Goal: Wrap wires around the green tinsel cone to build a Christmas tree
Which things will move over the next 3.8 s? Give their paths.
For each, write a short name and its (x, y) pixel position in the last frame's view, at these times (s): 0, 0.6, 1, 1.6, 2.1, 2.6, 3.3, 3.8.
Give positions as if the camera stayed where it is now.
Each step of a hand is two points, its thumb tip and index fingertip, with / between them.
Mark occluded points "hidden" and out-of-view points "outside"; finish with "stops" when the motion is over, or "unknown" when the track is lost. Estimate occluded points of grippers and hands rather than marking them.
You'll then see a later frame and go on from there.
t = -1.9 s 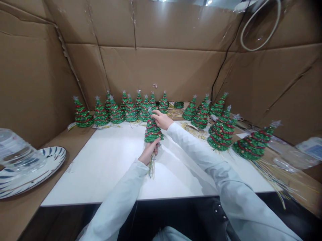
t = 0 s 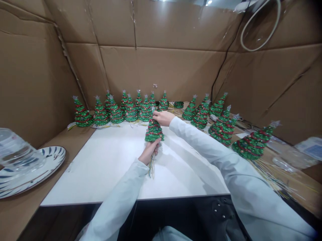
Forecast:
right hand: (158, 121)/(154, 119) (159, 120)/(158, 119) (157, 118)/(157, 118) (162, 106)/(166, 105) (175, 109)/(178, 104) unknown

